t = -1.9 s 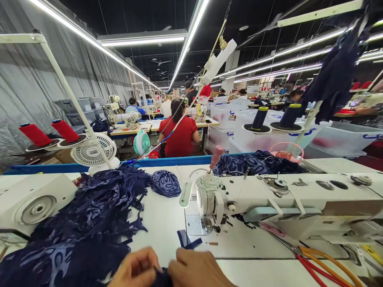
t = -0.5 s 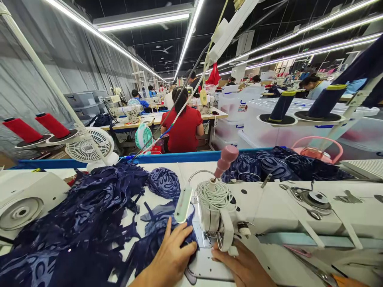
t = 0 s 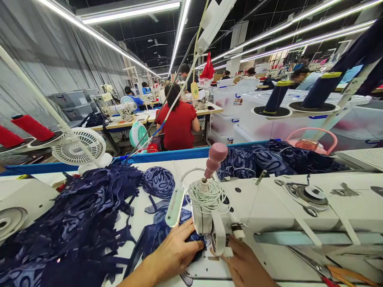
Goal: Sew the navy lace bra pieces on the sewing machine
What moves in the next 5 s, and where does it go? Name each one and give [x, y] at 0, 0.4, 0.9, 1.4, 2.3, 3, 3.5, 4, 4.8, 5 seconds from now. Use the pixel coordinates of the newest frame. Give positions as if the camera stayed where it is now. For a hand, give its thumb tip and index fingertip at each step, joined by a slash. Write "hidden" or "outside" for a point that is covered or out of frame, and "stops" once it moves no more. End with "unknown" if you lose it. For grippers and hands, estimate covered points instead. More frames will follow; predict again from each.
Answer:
left hand: [195, 247]/[205, 247] [194, 257]/[204, 247] [192, 258]/[204, 247] [194, 253]/[201, 249] [193, 253]/[202, 249] [193, 253]/[201, 249] [193, 252]/[201, 248] [192, 253]/[202, 249] stops
right hand: [231, 251]/[210, 251] [228, 252]/[209, 252] [226, 253]/[214, 257] [227, 258]/[201, 246] unknown

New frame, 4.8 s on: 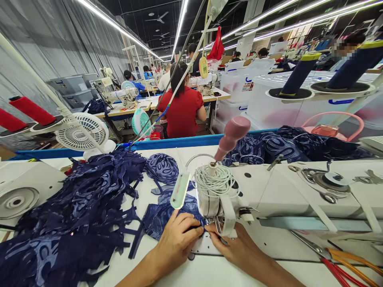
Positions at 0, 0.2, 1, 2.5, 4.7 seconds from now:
right hand: [221, 232]/[211, 231] [217, 230]/[211, 230] [218, 229]/[210, 230] [228, 234]/[209, 229] [229, 222]/[226, 224]

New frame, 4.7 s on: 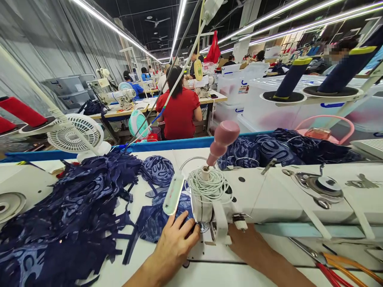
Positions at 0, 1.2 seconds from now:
left hand: [195, 232]/[201, 230] [183, 226]/[198, 220]
right hand: [225, 226]/[222, 228] [231, 234]/[220, 232]

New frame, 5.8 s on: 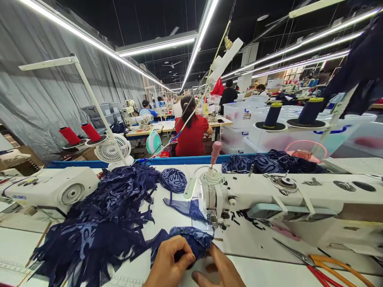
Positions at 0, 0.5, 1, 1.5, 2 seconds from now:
navy lace bra piece: [186, 239] [207, 258] [206, 250] [208, 255] [207, 260]
left hand: [193, 252]/[189, 263] [196, 231]/[191, 246] [204, 243]/[196, 243] [208, 250]/[203, 249] [213, 263]/[204, 254]
right hand: [194, 272]/[191, 252] [237, 251]/[247, 263] [214, 246]/[208, 246] [216, 254]/[213, 252] [214, 250]/[214, 254]

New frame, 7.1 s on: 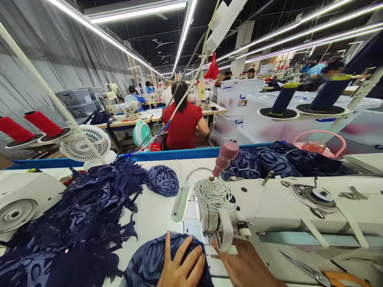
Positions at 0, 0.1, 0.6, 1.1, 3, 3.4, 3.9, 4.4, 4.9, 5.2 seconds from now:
navy lace bra piece: [165, 259] [163, 258] [164, 253] [166, 250] [174, 238] [182, 228] [184, 229] [185, 226] [189, 235] [190, 235]
left hand: outside/[204, 257] [211, 284]/[204, 255] [210, 263]/[207, 243] [208, 257]/[207, 239] [205, 259]/[209, 258] [200, 250]/[208, 244] [202, 255]/[208, 251] [201, 249]/[207, 242] [199, 260]/[206, 253] [203, 258]/[208, 253]
right hand: [228, 253]/[208, 242] [231, 256]/[210, 245] [229, 261]/[211, 250] [228, 258]/[210, 247] unknown

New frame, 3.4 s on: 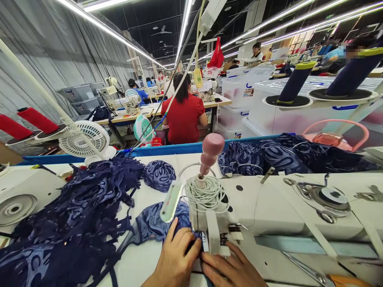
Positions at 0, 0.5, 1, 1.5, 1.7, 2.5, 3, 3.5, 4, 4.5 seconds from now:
navy lace bra piece: [177, 225] [178, 226] [179, 222] [183, 232] [183, 233] [182, 221] [183, 226] [183, 225] [181, 223] [183, 230]
left hand: [193, 248]/[203, 242] [194, 253]/[202, 249] [195, 247]/[202, 239] [192, 258]/[200, 250] [195, 256]/[202, 251] [193, 242]/[201, 240] [187, 250]/[200, 252] [196, 249]/[203, 247] [196, 254]/[203, 247] [200, 255]/[204, 249]
right hand: [216, 269]/[204, 265] [213, 275]/[207, 278] [211, 271]/[204, 265] [212, 280]/[205, 274] [211, 277]/[205, 271] [213, 271]/[203, 262] [210, 268]/[201, 262] [212, 269]/[205, 268] [210, 276]/[201, 269] [214, 268]/[207, 270]

